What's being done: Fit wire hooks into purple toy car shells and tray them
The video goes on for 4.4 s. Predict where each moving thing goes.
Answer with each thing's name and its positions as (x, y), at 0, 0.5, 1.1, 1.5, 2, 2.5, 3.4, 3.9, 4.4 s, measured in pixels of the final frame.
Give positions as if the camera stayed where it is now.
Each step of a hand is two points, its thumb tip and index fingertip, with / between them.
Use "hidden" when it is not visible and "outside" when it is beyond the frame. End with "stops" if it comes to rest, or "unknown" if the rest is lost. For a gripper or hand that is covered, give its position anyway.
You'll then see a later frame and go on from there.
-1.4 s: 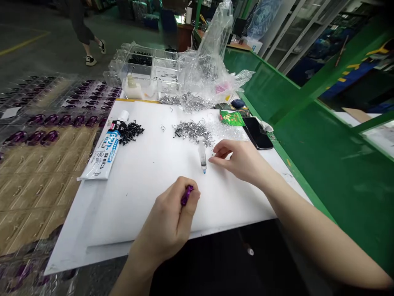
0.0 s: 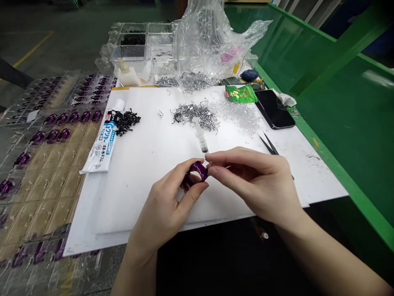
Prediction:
purple toy car shell: (195, 174) (199, 182) (208, 189) (207, 184) (185, 176) (193, 173) (191, 184) (189, 184) (185, 191)
left hand: (206, 181)/(203, 162) (208, 188)/(211, 168) (212, 196)/(219, 174) (208, 193)/(217, 167) (194, 173)/(198, 158) (196, 175)/(202, 165) (203, 183)/(204, 171) (205, 190)/(198, 172) (205, 201)/(192, 178)
right hand: (205, 172)/(203, 157) (210, 182)/(192, 170) (217, 192)/(215, 184) (220, 186)/(212, 174) (228, 120)/(226, 123) (230, 151)/(224, 132) (215, 188)/(202, 193) (203, 200)/(207, 163) (205, 204)/(203, 150)

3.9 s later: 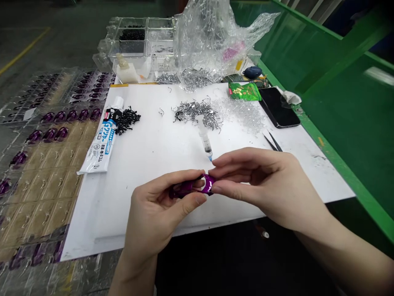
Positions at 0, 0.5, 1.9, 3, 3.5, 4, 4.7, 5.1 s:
purple toy car shell: (193, 186) (190, 194) (185, 189) (192, 189) (190, 183) (190, 183) (188, 186) (188, 187)
small black hook: hidden hidden hidden (218, 181) (209, 174) (206, 175) hidden hidden
left hand: (210, 192)/(202, 173) (211, 204)/(196, 180) (201, 194)/(198, 177) (198, 187)/(204, 177) (205, 193)/(197, 175) (205, 193)/(203, 181) (206, 194)/(199, 172) (204, 190)/(199, 170)
right hand: (209, 203)/(213, 164) (211, 207)/(211, 150) (175, 115)/(162, 113) (221, 189)/(224, 186) (202, 191)/(213, 171) (204, 188)/(205, 175) (208, 188)/(197, 180) (207, 188)/(198, 183)

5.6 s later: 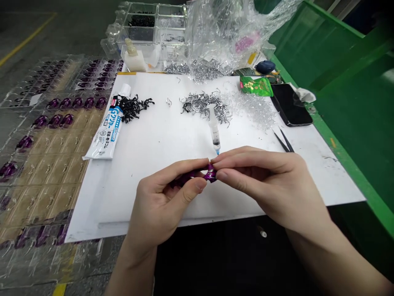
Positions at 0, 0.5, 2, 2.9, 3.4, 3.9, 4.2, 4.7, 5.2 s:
purple toy car shell: (196, 174) (197, 177) (197, 184) hidden hidden hidden hidden hidden hidden
purple toy car shell: hidden hidden hidden hidden hidden hidden (192, 177) (223, 180) (229, 183)
glue syringe with blue tip: (214, 130) (214, 130) (214, 130) (214, 130) (214, 130) (214, 130) (218, 134) (315, 146) (316, 159)
left hand: (211, 177)/(214, 160) (205, 176)/(217, 165) (209, 193)/(198, 188) (162, 230)/(168, 202) (116, 123)/(112, 116) (55, 83)/(63, 103) (214, 151)/(201, 170) (233, 178)/(246, 167) (226, 179)/(252, 181)
right hand: (211, 182)/(215, 169) (210, 178)/(216, 170) (214, 197)/(210, 163) unknown

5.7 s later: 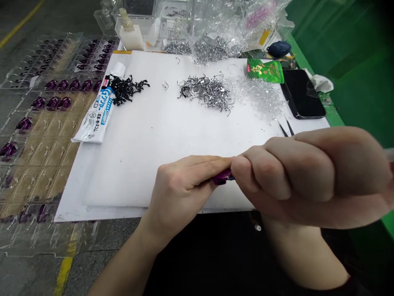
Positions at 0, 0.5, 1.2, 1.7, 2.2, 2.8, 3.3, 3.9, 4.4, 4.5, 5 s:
purple toy car shell: (222, 176) (217, 178) (214, 177) (206, 167) (198, 172) (202, 155) (208, 162) (204, 163) (204, 163) (206, 166) (209, 166)
glue syringe with blue tip: (320, 166) (312, 157) (314, 158) (376, 54) (210, 118) stops
left hand: (220, 171)/(249, 173) (217, 173)/(245, 164) (217, 174)/(244, 157) (218, 169)/(226, 153) (211, 169)/(223, 161) (193, 155)/(219, 138) (216, 162)/(223, 147) (217, 164)/(222, 148) (217, 167)/(221, 149) (218, 168)/(222, 151) (221, 183)/(224, 158)

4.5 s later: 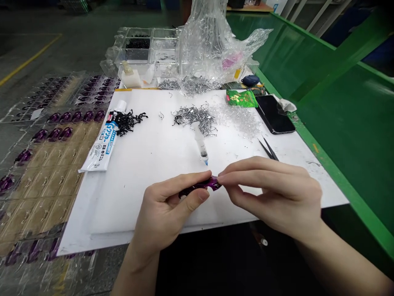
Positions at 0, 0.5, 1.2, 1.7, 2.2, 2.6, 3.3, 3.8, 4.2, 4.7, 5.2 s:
purple toy car shell: (201, 186) (202, 186) (197, 184) (196, 182) (196, 183) (195, 184) (186, 188) (170, 179) (182, 183) (179, 181) (192, 187)
small black hook: hidden hidden hidden hidden hidden hidden hidden hidden hidden (155, 116) (226, 164)
small black hook: hidden hidden hidden hidden hidden hidden hidden hidden hidden (151, 120) (157, 129)
left hand: (211, 187)/(212, 173) (215, 200)/(213, 180) (206, 187)/(203, 176) (203, 179)/(205, 175) (200, 180)/(209, 171) (205, 187)/(209, 178) (197, 198)/(188, 186) (182, 186)/(170, 173) (192, 185)/(189, 171) (187, 176)/(188, 168) (196, 183)/(202, 173)
right hand: (226, 183)/(215, 185) (218, 192)/(217, 167) (233, 122)/(230, 121) (235, 132)/(233, 129) (228, 184)/(213, 184) (209, 189)/(211, 175) (207, 200)/(209, 146) (185, 108)/(171, 105) (147, 118)/(141, 120) (161, 116)/(153, 117) (228, 162)/(221, 159)

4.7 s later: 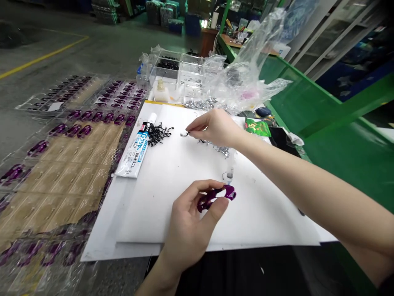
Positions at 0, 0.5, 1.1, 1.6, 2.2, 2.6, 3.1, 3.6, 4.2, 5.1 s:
purple toy car shell: (217, 197) (231, 205) (231, 204) (231, 204) (232, 206) (228, 204) (231, 205) (228, 204) (226, 205) (222, 208)
small black hook: (188, 132) (265, 189) (255, 197) (250, 197) hidden hidden hidden hidden hidden hidden
small black hook: (183, 135) (186, 143) stops
left hand: (227, 195)/(225, 187) (237, 202)/(238, 194) (241, 216)/(240, 194) (241, 214)/(245, 198) (244, 215)/(243, 192) (235, 208)/(237, 190) (241, 208)/(242, 193) (240, 210)/(241, 193) (236, 211)/(230, 191) (228, 208)/(219, 187)
right hand: (193, 133)/(186, 132) (263, 186)/(264, 185) (252, 212)/(257, 198) (246, 212)/(252, 199) (249, 212)/(253, 199) (243, 210)/(253, 202) (245, 211)/(251, 204) (242, 217)/(247, 197) (240, 216)/(247, 175) (236, 221)/(253, 181)

